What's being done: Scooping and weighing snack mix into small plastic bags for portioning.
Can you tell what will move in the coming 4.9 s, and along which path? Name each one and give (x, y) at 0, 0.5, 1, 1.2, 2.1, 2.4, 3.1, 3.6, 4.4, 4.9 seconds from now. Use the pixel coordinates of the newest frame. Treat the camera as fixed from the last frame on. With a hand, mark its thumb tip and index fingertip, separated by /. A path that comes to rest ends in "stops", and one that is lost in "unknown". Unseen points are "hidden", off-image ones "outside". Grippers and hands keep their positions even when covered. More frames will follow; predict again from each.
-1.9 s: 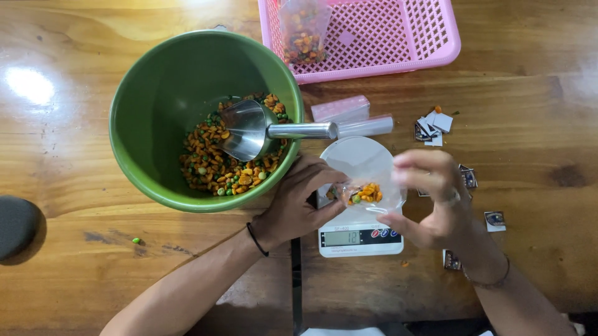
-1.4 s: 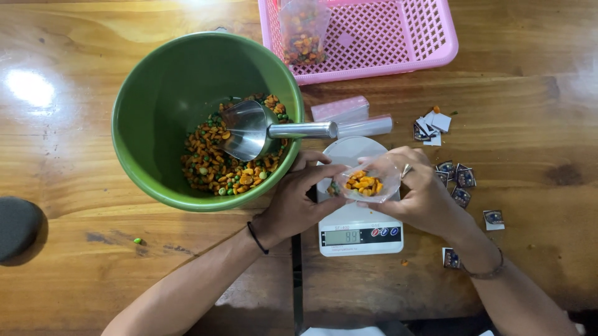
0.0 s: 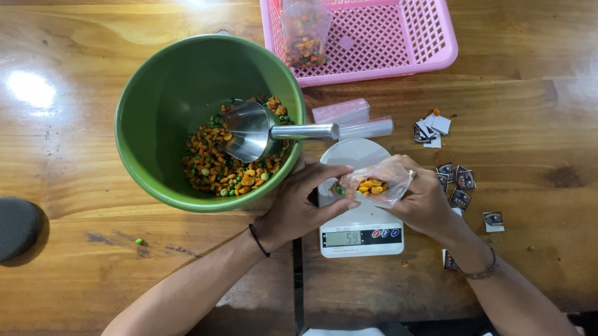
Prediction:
small clear bag of snack mix: (372, 187) (371, 189) (405, 115) (376, 56) (311, 55) (309, 57) stops
empty clear plastic bag: hidden hidden hidden hidden hidden hidden (363, 131) (360, 126) (395, 118) (361, 198)
left hand: (353, 202)/(353, 166) (351, 196)/(351, 177) (346, 189)/(338, 156) (342, 188)/(337, 160) (339, 188)/(338, 167) (338, 187)/(337, 168) (337, 178)/(336, 159) (335, 179)/(334, 161) (338, 193)/(334, 177) (345, 201)/(346, 191)
right hand: (368, 197)/(372, 183) (361, 200)/(366, 181) (392, 139)/(401, 116) (365, 79)/(375, 62) (312, 55)/(315, 57) (317, 67)/(324, 56) (381, 126)/(378, 123) (381, 117)/(384, 113) (436, 129)/(442, 126) (367, 200)/(365, 180)

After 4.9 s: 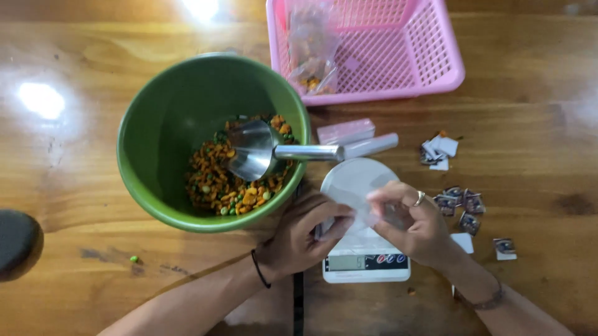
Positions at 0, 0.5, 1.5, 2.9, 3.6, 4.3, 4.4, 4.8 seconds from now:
empty clear plastic bag: (364, 222) (362, 230) (373, 217) (382, 194) (357, 269) (358, 278) stops
left hand: (349, 224)/(349, 215) (347, 226)/(345, 222) (324, 196)/(334, 201) (351, 225)/(346, 235) (360, 249)/(363, 214) (354, 232)/(338, 235) (360, 247)/(341, 247) (361, 258)/(353, 250)
right hand: (370, 223)/(369, 203) (368, 222)/(372, 218) (385, 226)/(398, 223) (449, 150)/(438, 144) (367, 230)/(361, 205) (367, 224)/(365, 218) (367, 220)/(367, 216) (370, 235)/(372, 234)

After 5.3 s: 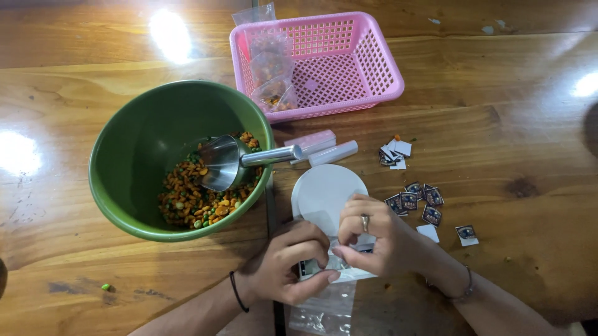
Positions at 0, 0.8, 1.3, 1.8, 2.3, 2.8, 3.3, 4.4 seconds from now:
empty clear plastic bag: (325, 291) (316, 277) (318, 259) (316, 274) (320, 258) (324, 251) (334, 244) (321, 265)
left hand: (336, 271)/(322, 266) (322, 245)/(310, 248) (312, 228)/(291, 243) (313, 227)/(293, 242) (310, 222)/(286, 240) (301, 225)/(280, 248) (308, 237)/(301, 218) (306, 221)/(312, 224)
right hand: (332, 247)/(348, 247) (341, 262)/(343, 259) (324, 248)/(338, 249) (321, 260)/(338, 256) (323, 235)/(348, 243) (335, 228)/(350, 245) (332, 217)/(356, 232) (341, 231)/(348, 226)

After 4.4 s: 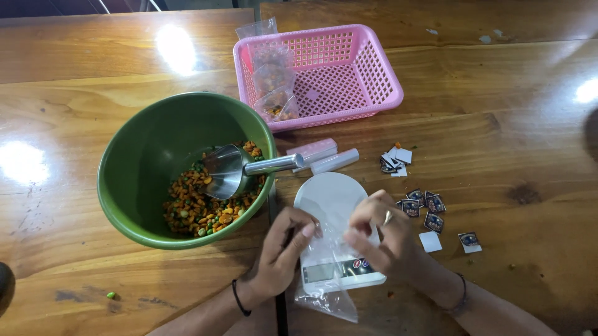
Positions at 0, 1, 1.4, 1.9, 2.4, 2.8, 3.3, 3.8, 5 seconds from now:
empty clear plastic bag: (325, 273) (330, 260) (335, 285) (337, 296) (333, 297) (345, 303) (334, 292) (328, 291) (329, 275)
left hand: (310, 229)/(316, 232) (311, 234)/(316, 237) (325, 259)/(327, 260) (337, 301)/(314, 304) (326, 292)/(318, 294) (333, 298)/(329, 297) (333, 270)/(318, 277) (327, 258)/(319, 273) (325, 244)/(319, 253)
right hand: (345, 238)/(352, 234) (341, 260)/(350, 259) (344, 271)/(350, 271) (336, 292)/(347, 286) (345, 290)/(352, 284) (360, 292)/(357, 297) (340, 260)/(338, 258) (346, 272)/(347, 274) (344, 246)/(351, 250)

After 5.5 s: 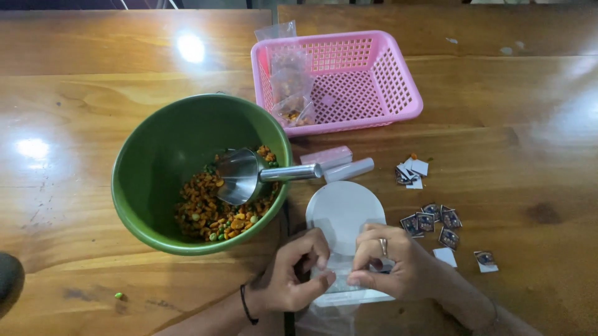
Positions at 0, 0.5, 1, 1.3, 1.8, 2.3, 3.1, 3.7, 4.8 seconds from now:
empty clear plastic bag: (334, 297) (339, 296) (350, 292) (339, 280) (346, 287) (352, 294) (333, 277) (347, 219) (338, 245)
left hand: (333, 270)/(318, 268) (333, 283)/(316, 291) (332, 276)/(334, 279) (322, 273)/(324, 278) (331, 282)/(330, 286) (337, 273)/(336, 279) (328, 266)/(324, 258) (313, 235)/(318, 232) (326, 247)/(323, 236)
right hand: (347, 280)/(359, 275) (340, 288)/(360, 281) (354, 286)/(368, 281) (344, 274)/(358, 274) (357, 281)/(366, 282) (368, 276)/(368, 282) (347, 270)/(360, 265) (378, 231)/(387, 231) (370, 251)/(351, 246)

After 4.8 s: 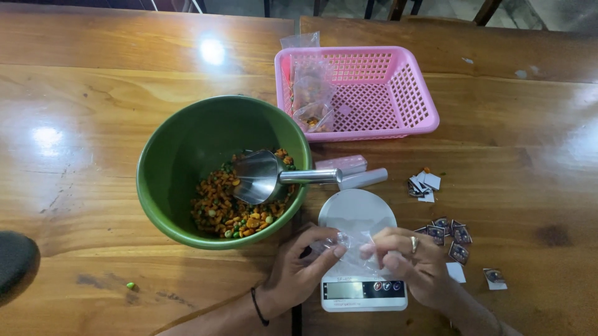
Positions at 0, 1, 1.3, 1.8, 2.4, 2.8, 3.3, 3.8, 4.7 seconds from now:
empty clear plastic bag: (353, 250) (363, 253) (364, 256) (358, 266) (363, 245) (367, 229) (359, 220) (351, 248) (355, 262)
left hand: (340, 252)/(338, 240) (327, 237)/(345, 232) (330, 240)/(344, 233) (342, 255)/(338, 253) (339, 240)/(340, 232) (333, 228)/(333, 227) (330, 226)/(331, 225) (344, 251)/(341, 234) (345, 250)/(346, 250)
right hand: (385, 257)/(366, 252) (377, 239)/(377, 236) (377, 243)/(377, 236) (372, 254)/(365, 249) (380, 238)/(379, 233) (414, 219)/(405, 210) (391, 224)/(380, 222) (366, 260)/(368, 254) (367, 254)/(368, 239)

